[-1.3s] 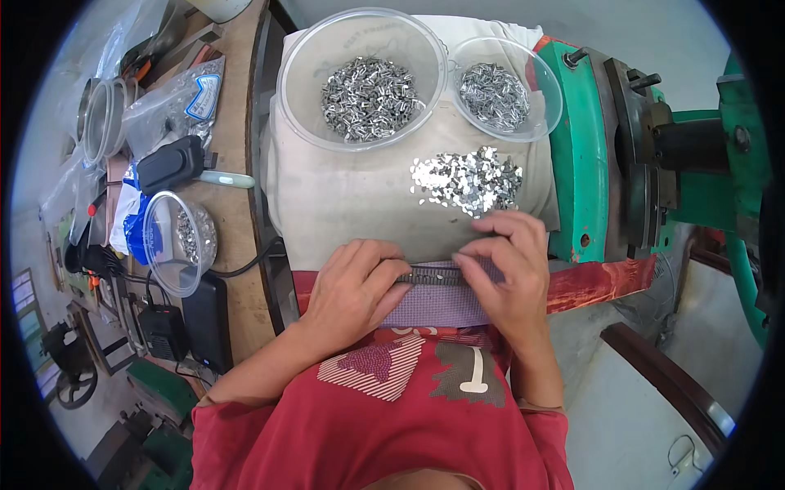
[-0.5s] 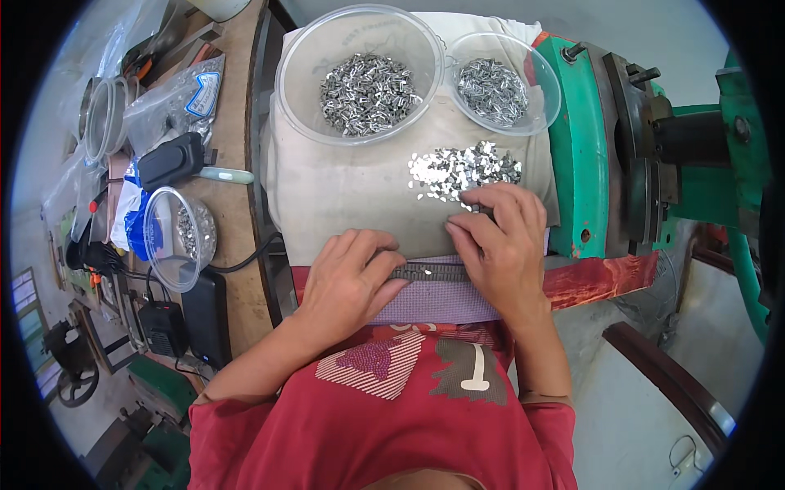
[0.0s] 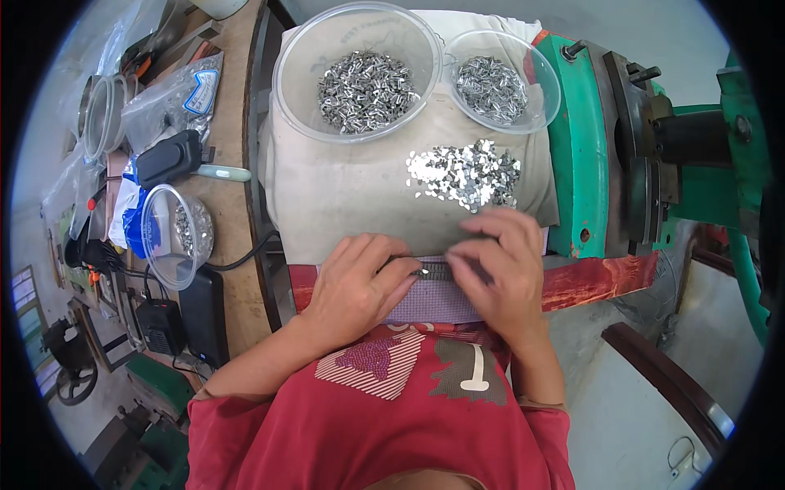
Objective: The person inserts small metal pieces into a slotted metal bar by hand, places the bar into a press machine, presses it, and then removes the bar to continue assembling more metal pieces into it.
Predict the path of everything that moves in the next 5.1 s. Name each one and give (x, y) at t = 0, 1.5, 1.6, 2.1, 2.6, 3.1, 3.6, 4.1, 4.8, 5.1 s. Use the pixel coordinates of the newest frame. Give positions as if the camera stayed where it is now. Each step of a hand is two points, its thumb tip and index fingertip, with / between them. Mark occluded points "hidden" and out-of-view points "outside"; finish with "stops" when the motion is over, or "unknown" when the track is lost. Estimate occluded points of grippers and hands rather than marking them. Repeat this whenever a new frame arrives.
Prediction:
slotted metal bar: (432, 271) (415, 270) (416, 272) (424, 271) (438, 273) (433, 272) (439, 272) (447, 272) stops
left hand: (405, 282)/(411, 266) (392, 241)/(392, 228) (392, 238)/(392, 227) (405, 275)/(402, 265) (414, 283)/(411, 267) (409, 290)/(407, 270) (404, 282)/(407, 270) (425, 281)/(430, 270) stops
right hand: (453, 262)/(462, 252) (453, 281)/(457, 270) (451, 287)/(456, 277) (447, 278)/(450, 269) (434, 198)/(436, 190) (464, 276)/(467, 267) (477, 265)/(481, 253) (478, 255)/(474, 244) (465, 282)/(468, 271) (472, 281)/(473, 269)

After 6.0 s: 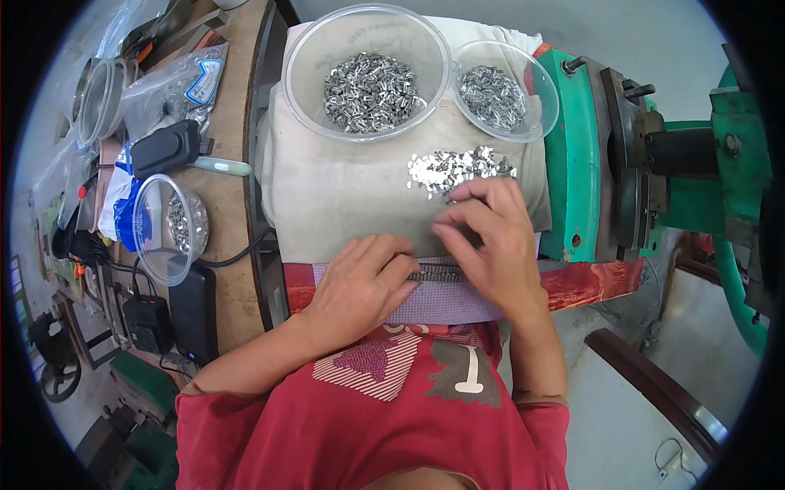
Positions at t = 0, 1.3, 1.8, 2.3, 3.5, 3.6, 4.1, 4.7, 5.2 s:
slotted metal bar: (434, 273) (443, 272) (433, 273) (432, 271) (415, 271) (409, 271) (393, 269) (412, 271) (411, 271)
left hand: (405, 288)/(409, 269) (419, 286)/(429, 271) (417, 295)/(439, 279) (400, 287)/(403, 270) (391, 285)/(398, 268) (389, 285)/(393, 266) (373, 287)/(372, 266) (365, 282)/(366, 268) (363, 278)/(368, 269)
right hand: (443, 229)/(451, 221) (464, 288)/(460, 276) (478, 286)/(473, 274) (461, 290)/(455, 277) (433, 284)/(434, 274) (427, 284)/(429, 272) (418, 286)/(411, 275) (457, 284)/(458, 272) (455, 285)/(455, 272)

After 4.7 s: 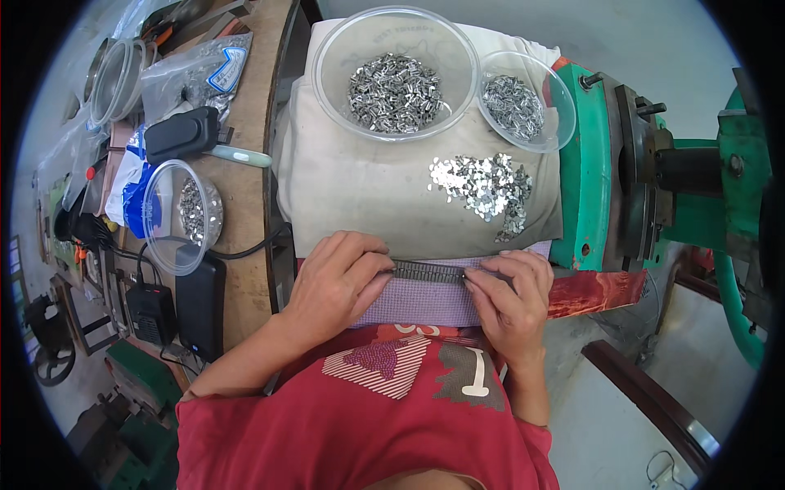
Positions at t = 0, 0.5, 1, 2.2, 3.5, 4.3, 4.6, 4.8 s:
slotted metal bar: (427, 272) (425, 272) (424, 271) (427, 273) (427, 250) (434, 252) stops
left hand: (379, 281)/(381, 267) (377, 277)/(383, 268) (376, 257)/(379, 254) (381, 276)/(382, 269) (381, 259)/(387, 234) (384, 266)/(386, 239) stops
right hand: (468, 287)/(471, 275) (467, 288)/(469, 275) (467, 287)/(471, 274) (468, 286)/(471, 276) (466, 270)/(477, 252) (468, 270)/(484, 249) stops

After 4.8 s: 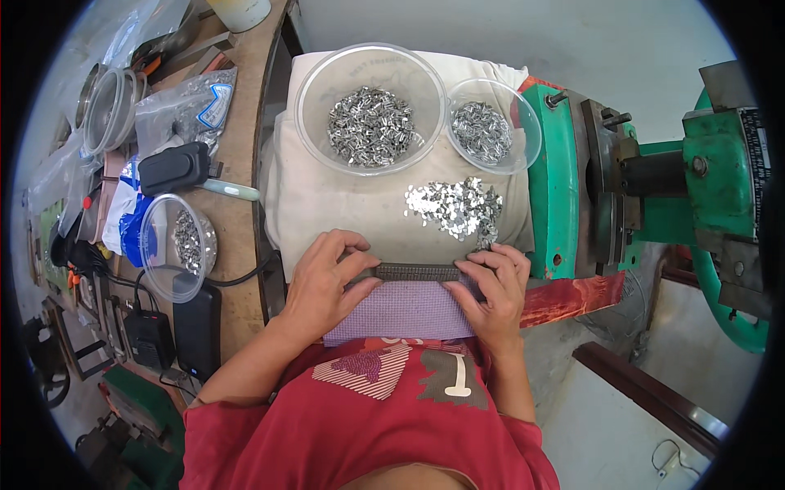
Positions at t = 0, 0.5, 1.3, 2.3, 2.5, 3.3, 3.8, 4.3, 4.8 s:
thin metal wire: hidden hidden hidden (488, 109) (500, 107) (486, 102) (483, 96) (490, 89) (494, 96)
left hand: (369, 287)/(372, 264) (368, 281)/(370, 263) (369, 279)/(371, 240) (481, 121)/(482, 98) (493, 120)/(491, 100) (473, 100)/(465, 99) (472, 97)/(465, 95) (484, 94)/(480, 91) (480, 106)/(484, 100)
right hand: (448, 286)/(462, 266) (486, 240)/(497, 219) (463, 143)/(456, 134) (492, 108)/(488, 110) (504, 104)/(496, 107) (492, 114)/(480, 102) (491, 112)/(484, 97) (492, 96)/(481, 89) (497, 95)/(486, 100)

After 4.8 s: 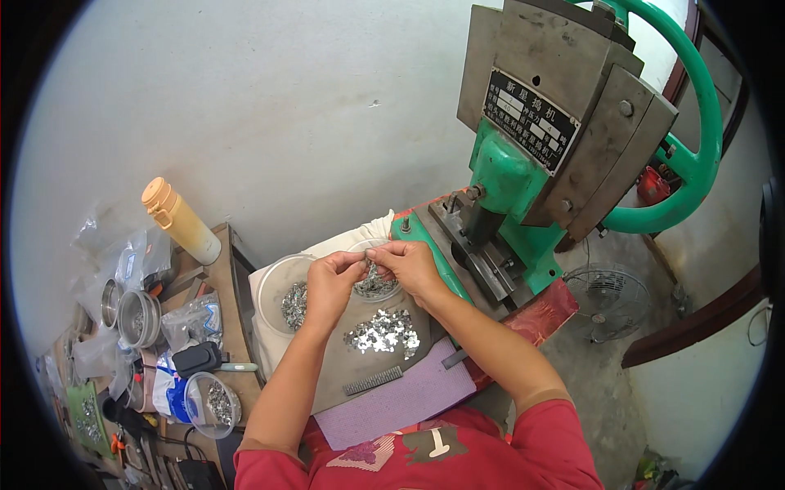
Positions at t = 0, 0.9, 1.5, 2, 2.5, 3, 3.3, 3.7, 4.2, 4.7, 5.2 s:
slotted metal bar: (373, 380) (373, 380) (375, 382) (378, 382) (383, 377) (368, 386) (369, 387) (361, 390) stops
thin metal wire: (367, 251) (388, 243) (387, 270) hidden hidden hidden hidden hidden hidden hidden hidden
left hand: (361, 263)/(364, 257) (355, 363)/(352, 340) (362, 406)/(355, 381) (368, 396)/(364, 386) (375, 393)/(363, 379) (355, 405)/(344, 389) stops
right hand: (366, 250)/(365, 256) (389, 255)/(387, 261) (388, 280)/(388, 282) (383, 365)/(380, 361) (387, 358)/(384, 354) (382, 364)/(381, 360) (380, 369)/(379, 364) (365, 386)/(363, 381) (361, 389)/(362, 384) stops

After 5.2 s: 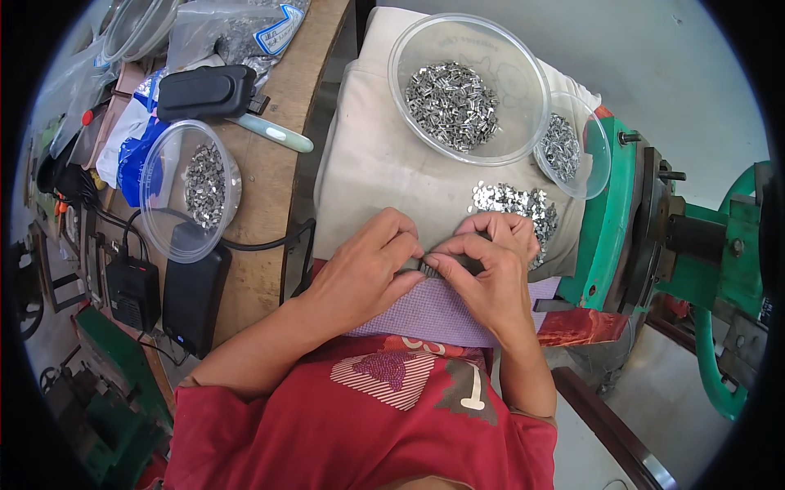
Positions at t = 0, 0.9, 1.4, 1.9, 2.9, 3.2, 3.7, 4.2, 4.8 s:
slotted metal bar: (429, 268) (432, 267) (436, 266) (437, 266) (444, 266) (444, 268) stops
right hand: (431, 266)/(440, 255) (436, 266)/(448, 253) (444, 266)/(456, 254) (448, 268)/(462, 257) (463, 271)/(475, 258) (464, 271)/(476, 258) (475, 275)/(485, 262) (484, 274)/(493, 264) (478, 272)/(486, 263)

